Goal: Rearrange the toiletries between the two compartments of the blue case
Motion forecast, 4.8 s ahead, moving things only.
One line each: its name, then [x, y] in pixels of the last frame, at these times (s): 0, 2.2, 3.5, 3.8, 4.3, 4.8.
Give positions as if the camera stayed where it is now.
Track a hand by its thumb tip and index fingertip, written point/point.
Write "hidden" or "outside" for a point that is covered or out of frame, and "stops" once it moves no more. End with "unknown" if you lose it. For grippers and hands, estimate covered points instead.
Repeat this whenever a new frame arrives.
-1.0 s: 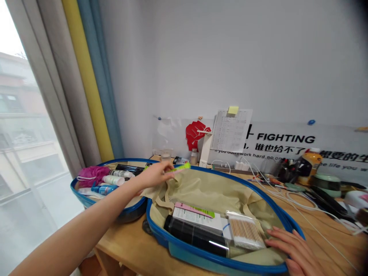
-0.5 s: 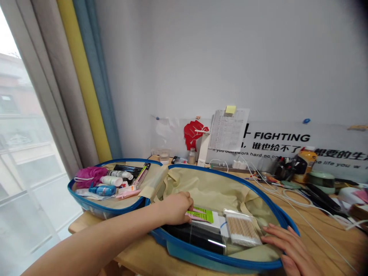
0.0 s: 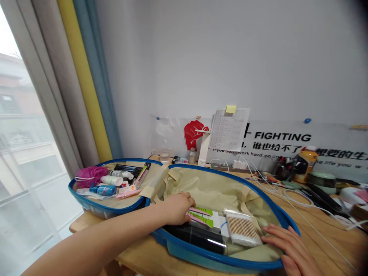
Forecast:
pink and green flat packet: [141, 175] [142, 172] [203, 223] [202, 223] [200, 223] [203, 226]
left hand: [189, 221]/[195, 207] [143, 176]/[139, 175] [194, 228]/[197, 217] [195, 227]/[198, 217] [194, 225]/[196, 219] [192, 225]/[192, 222]

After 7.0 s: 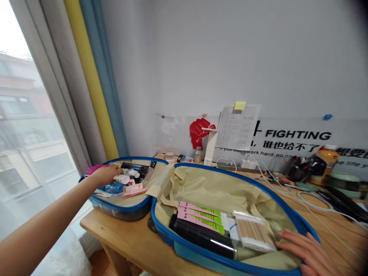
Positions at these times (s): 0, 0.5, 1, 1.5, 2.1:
white bottle with pale green label: [121, 179] [142, 174] [170, 167] [202, 197] [200, 198]

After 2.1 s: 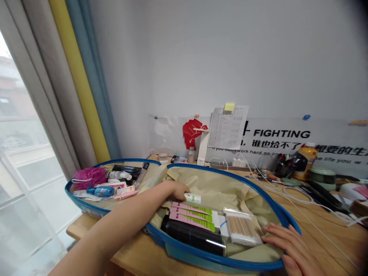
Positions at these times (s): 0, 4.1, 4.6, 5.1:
blue pump bottle: [102, 192] [102, 192] [104, 191] [115, 160]
left hand: [184, 202]/[190, 198] [99, 188]/[103, 186] [94, 196]/[103, 188] [118, 166]/[118, 158]

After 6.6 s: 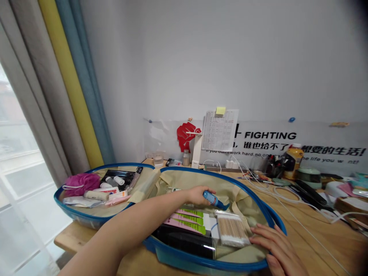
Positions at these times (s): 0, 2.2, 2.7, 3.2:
red, white and blue toothpaste tube: [109, 190] [110, 190] [108, 190] [115, 159]
left hand: [210, 207]/[215, 194] [106, 193]/[111, 191] [103, 191]/[108, 189] [115, 161]/[114, 159]

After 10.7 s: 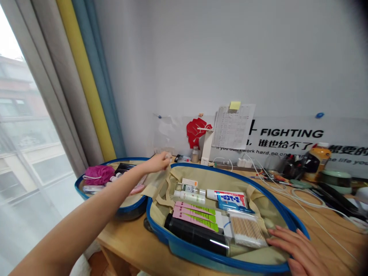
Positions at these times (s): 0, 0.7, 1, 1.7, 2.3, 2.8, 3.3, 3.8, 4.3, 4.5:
small clear vial: [170, 161] [213, 196] [212, 201] [209, 201] [209, 184] [200, 181] [199, 186] [200, 187] [208, 185] [208, 187]
left hand: [169, 160]/[170, 159] [209, 199]/[213, 199] [207, 204]/[210, 205] [206, 203]/[210, 206] [212, 185]/[212, 190] [208, 183]/[206, 178] [207, 186]/[210, 179] [207, 177]/[208, 182] [212, 182]/[211, 185] [212, 184]/[211, 187]

